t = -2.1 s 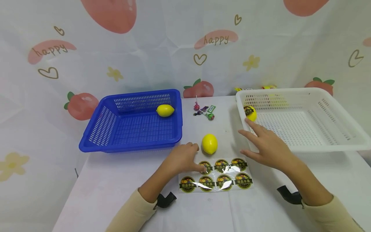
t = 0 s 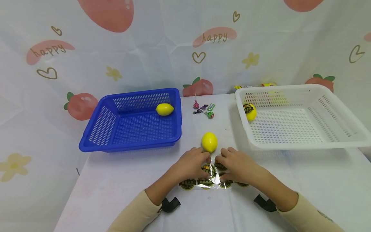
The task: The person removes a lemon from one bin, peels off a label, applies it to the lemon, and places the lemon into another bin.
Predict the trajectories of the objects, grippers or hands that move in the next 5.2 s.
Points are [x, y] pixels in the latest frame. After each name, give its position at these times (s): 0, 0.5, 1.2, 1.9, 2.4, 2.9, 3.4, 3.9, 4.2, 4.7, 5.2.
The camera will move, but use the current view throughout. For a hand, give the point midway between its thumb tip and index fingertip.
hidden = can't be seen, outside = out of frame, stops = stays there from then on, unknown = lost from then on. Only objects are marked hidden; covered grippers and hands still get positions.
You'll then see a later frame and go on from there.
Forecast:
round black and gold sticker: [208, 169] [209, 171] [209, 168] [204, 160] [209, 140] [211, 134] [212, 135] [210, 137] stops
left hand: [208, 173] [206, 170] [206, 165] [203, 155] [204, 140] [206, 132] [207, 132] [207, 133] [207, 134] [207, 135] [207, 139]
right hand: [220, 174] [220, 174] [219, 173] [219, 173] [218, 165] [216, 144] [208, 139] [207, 140] stops

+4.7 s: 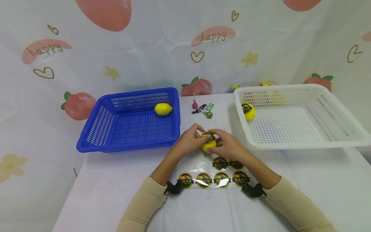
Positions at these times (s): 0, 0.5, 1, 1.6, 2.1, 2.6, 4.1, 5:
yellow lemon: [209, 143] [209, 143] [209, 143] [209, 144] [209, 144] [209, 144] [210, 145] [233, 122]
round black and gold sticker: [208, 137] [208, 137] [207, 138] [209, 138] [209, 139] [209, 139] [210, 143] [236, 119]
left hand: [205, 135] [206, 139] [206, 140] [204, 139] [202, 138] [202, 138] [176, 118] unknown
right hand: [206, 141] [206, 142] [208, 136] [209, 136] [210, 135] [211, 136] [206, 146] [231, 123]

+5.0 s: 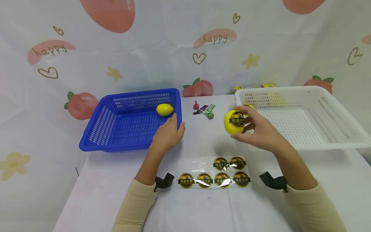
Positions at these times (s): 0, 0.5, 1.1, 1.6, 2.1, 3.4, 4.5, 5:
yellow lemon: [234, 122] [260, 113] [257, 129] [255, 129] [255, 127] hidden hidden hidden
yellow lemon: [165, 110] [165, 110] [165, 110] [165, 110] [165, 110] [168, 115] [179, 104] [177, 107]
round black and gold sticker: [237, 120] [261, 111] [256, 126] [255, 128] [253, 125] hidden hidden hidden
right hand: [232, 124] [256, 113] [255, 129] [253, 132] [253, 128] [237, 137] unknown

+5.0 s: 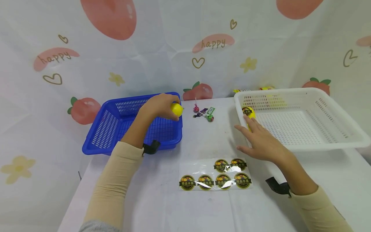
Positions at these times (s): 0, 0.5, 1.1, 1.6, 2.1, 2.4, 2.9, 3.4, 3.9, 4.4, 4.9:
yellow lemon: [177, 110] [189, 109] [207, 129] [205, 141] [208, 143] [208, 143] [209, 143] stops
left hand: [177, 113] [190, 112] [208, 132] [207, 140] [207, 140] [207, 140] [207, 140] [207, 143] [211, 150] [221, 171] [221, 175]

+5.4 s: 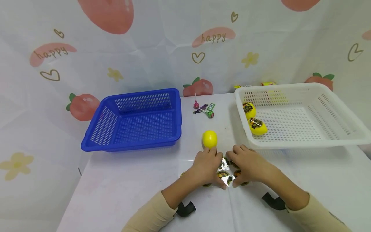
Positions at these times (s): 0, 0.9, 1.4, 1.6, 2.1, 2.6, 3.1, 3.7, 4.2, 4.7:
round black and gold sticker: [224, 162] [226, 164] [225, 153] [223, 146] [218, 135] [219, 134] [215, 133] [211, 126] [211, 130] [212, 133]
clear sheet of stickers: [222, 173] [221, 175] [218, 171] [215, 170] stops
left hand: [220, 177] [223, 169] [220, 153] [218, 147] [214, 138] [210, 128] [209, 130] [205, 126] [204, 132] [205, 135]
right hand: [231, 175] [229, 174] [230, 173] [228, 168] [220, 148] [222, 138] [219, 130] [215, 127] [216, 130] [216, 133]

